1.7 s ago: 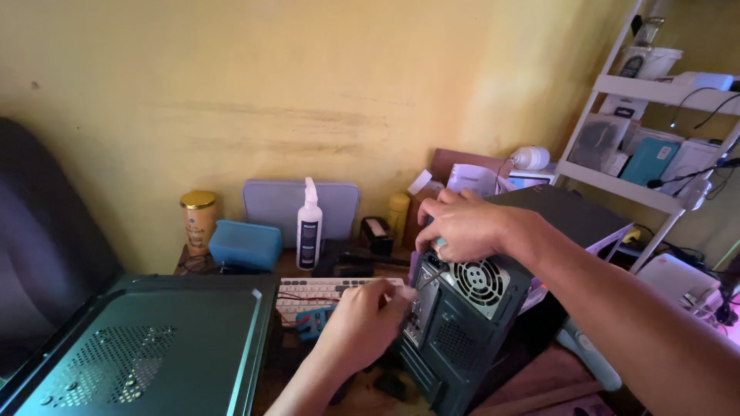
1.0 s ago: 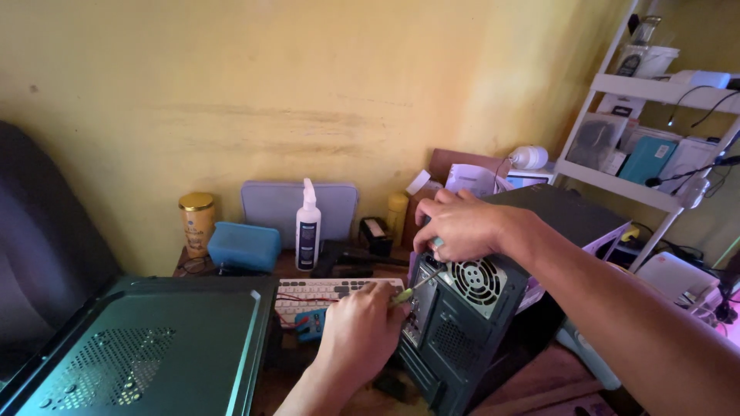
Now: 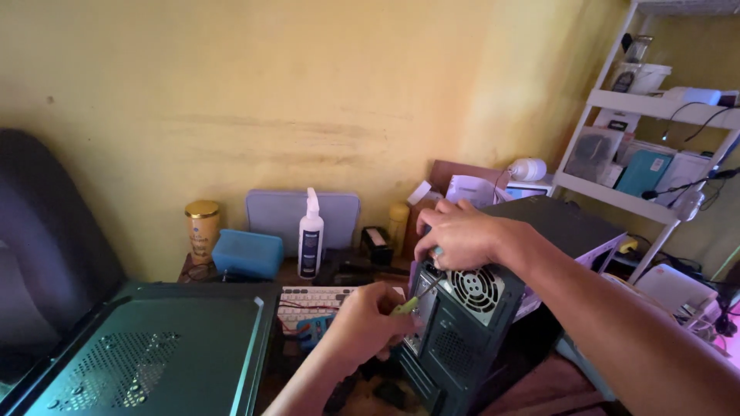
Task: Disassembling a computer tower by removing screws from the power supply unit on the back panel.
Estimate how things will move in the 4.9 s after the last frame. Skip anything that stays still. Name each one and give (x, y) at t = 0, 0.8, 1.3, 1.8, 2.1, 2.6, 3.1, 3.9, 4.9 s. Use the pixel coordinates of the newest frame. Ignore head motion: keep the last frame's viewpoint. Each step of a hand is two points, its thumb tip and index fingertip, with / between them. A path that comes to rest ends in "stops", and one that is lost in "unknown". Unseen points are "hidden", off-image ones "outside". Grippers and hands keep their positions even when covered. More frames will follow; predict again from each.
green-handled screwdriver: (409, 305) (410, 303) (411, 305) (402, 285) (418, 285) (424, 281) (409, 282) (309, 363) (318, 377)
left hand: (419, 324)/(410, 317) (404, 302)/(403, 327) (408, 309)/(400, 327) (427, 286)/(421, 275) (438, 284)/(432, 276) (436, 279)/(426, 282) (426, 282)/(420, 290) (303, 387)/(313, 345) (320, 409)/(319, 365)
right hand: (444, 266)/(425, 266) (441, 268)/(423, 267) (440, 266)/(424, 266) (428, 242)/(418, 243) (430, 239)/(419, 232) (431, 228)/(419, 224) (430, 231)/(422, 226) (423, 237)/(420, 227) (422, 238)/(420, 226)

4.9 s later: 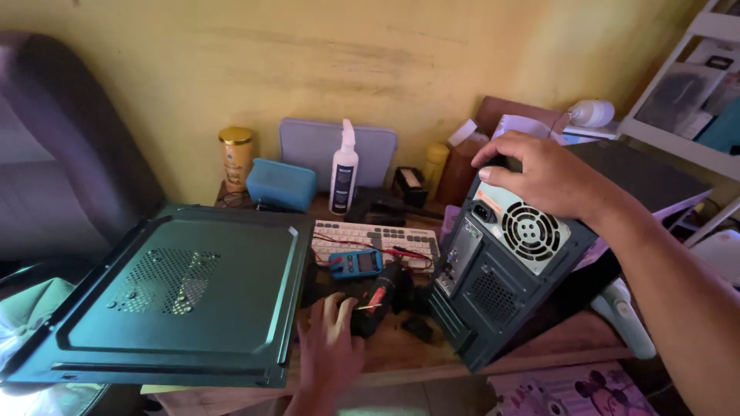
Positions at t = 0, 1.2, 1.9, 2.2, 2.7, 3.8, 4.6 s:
green-handled screwdriver: (354, 310) (330, 316) stops
left hand: (353, 338)/(353, 299) (459, 265)/(456, 256) (488, 242)/(497, 215) (489, 239)/(496, 216) (492, 239)/(499, 219) (485, 221)/(488, 233) (484, 222)/(483, 230)
right hand: (483, 178)/(480, 165) (483, 176)/(480, 166) (488, 174)/(485, 164) (487, 180)/(480, 169) (495, 156)/(488, 143) (484, 164)/(482, 151) (483, 172)/(483, 158)

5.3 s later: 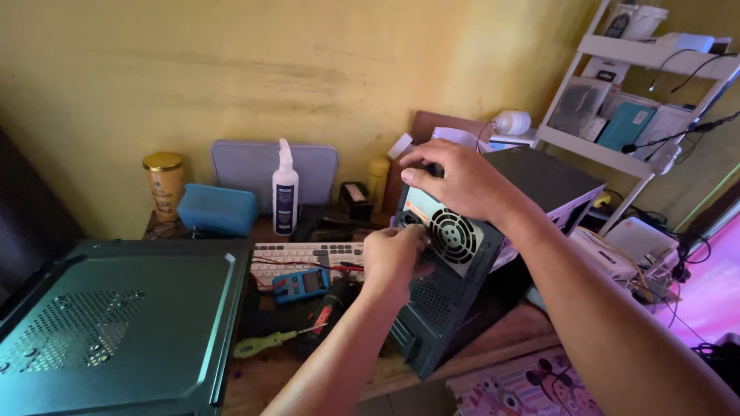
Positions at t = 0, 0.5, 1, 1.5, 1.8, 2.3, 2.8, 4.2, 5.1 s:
left hand: (420, 227)/(422, 241) (412, 223)/(415, 239) (411, 223)/(413, 234) (423, 222)/(429, 238) (419, 218)/(426, 241) (422, 224)/(430, 239) (416, 228)/(424, 238) (365, 333)/(359, 335) (424, 239)/(388, 211)
right hand: (405, 178)/(405, 166) (404, 179)/(404, 165) (404, 186)/(400, 175) (417, 210)/(411, 211) (415, 210)/(411, 212) (416, 211)/(411, 213) (422, 218)/(405, 210) (420, 217)/(402, 213) (413, 184)/(401, 164)

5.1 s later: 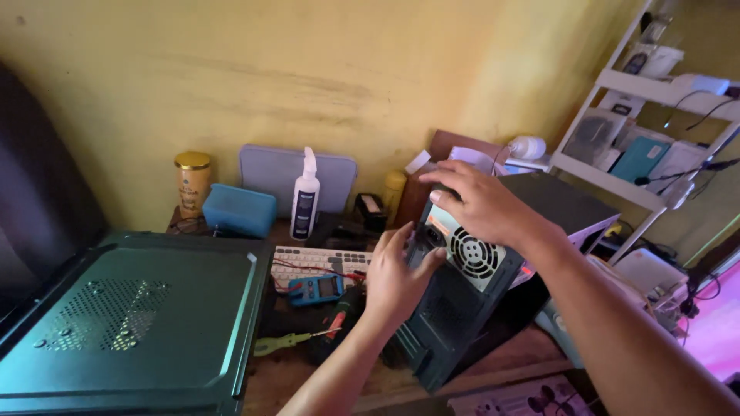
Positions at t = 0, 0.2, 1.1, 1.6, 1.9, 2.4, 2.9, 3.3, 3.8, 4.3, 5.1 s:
black wired power inlet socket: (434, 237) (431, 238) (431, 234) (423, 239) (422, 238) (420, 237) (420, 238) (421, 240) (416, 234) (423, 235) (428, 238)
left hand: (442, 252)/(409, 224) (447, 249)/(414, 220) (435, 245)/(418, 228) (420, 250)/(414, 229) (417, 250)/(412, 226) (421, 256)/(415, 222) (422, 253)/(413, 224) (423, 254)/(413, 228) (415, 250)/(412, 218) (416, 246)/(415, 221) (372, 272)/(365, 264)
right hand: (435, 199)/(425, 180) (435, 198)/(426, 178) (432, 200)/(427, 180) (432, 201)/(427, 179) (439, 206)/(428, 194) (436, 243)/(424, 227) (429, 201)/(433, 198) (441, 204)/(442, 200) (441, 210)/(441, 206) (427, 229)/(422, 223) (416, 282)/(432, 284)

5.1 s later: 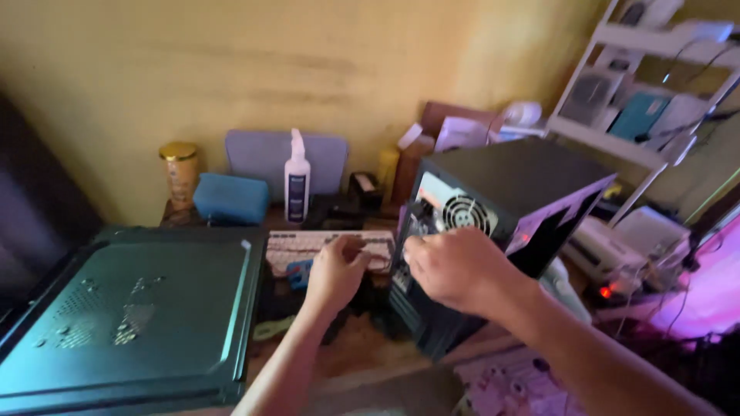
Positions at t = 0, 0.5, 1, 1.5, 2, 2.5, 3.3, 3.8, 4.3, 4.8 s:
small black plastic connector: (391, 325) (391, 325) (393, 315) (386, 267) (424, 188) (414, 193) (410, 209) (446, 222) (464, 171) (462, 171)
left hand: (365, 253)/(358, 245) (354, 275)/(352, 271) (386, 330)/(385, 327) (386, 267)/(395, 249) (420, 221)/(409, 202) (409, 222)/(407, 204) (411, 224)/(413, 205) (411, 227)/(409, 207) (424, 226)/(408, 211) (411, 217)/(408, 203)
right hand: (408, 261)/(425, 262) (421, 278)/(420, 277) (416, 286)/(423, 281) (391, 276)/(379, 245) (428, 191)/(427, 172) (429, 196)/(425, 186) (424, 215)/(418, 203) (446, 226)/(445, 213) (462, 175)/(460, 166) (464, 176)/(460, 161)

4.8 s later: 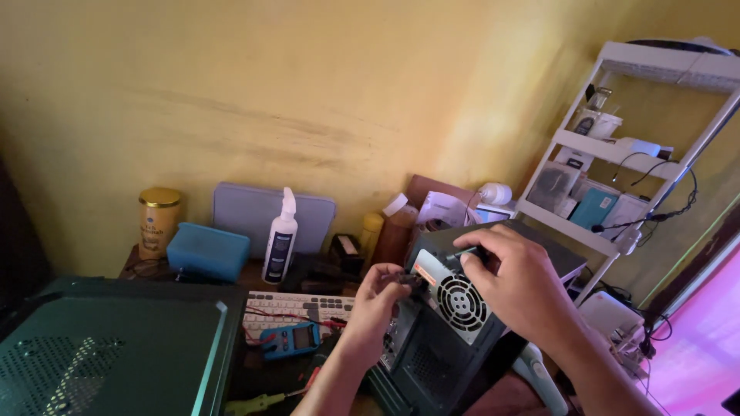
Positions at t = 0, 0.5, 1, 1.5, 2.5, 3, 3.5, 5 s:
small black plastic connector: (469, 258) (552, 306) (537, 306) (494, 298) (421, 303) (429, 316) (434, 280) (462, 289)
left hand: (403, 288)/(400, 273) (415, 288)/(412, 283) (397, 278)/(399, 271) (394, 274)/(399, 263) (399, 287)/(402, 267) (405, 289)/(405, 268) (409, 291)/(408, 267) (413, 303)/(411, 287)
right hand: (466, 259)/(462, 244) (567, 279)/(553, 281) (550, 285)/(540, 285) (490, 301)/(504, 282) (419, 329)/(417, 307) (429, 325)/(433, 307) (439, 291)/(445, 273) (473, 300)/(479, 283)

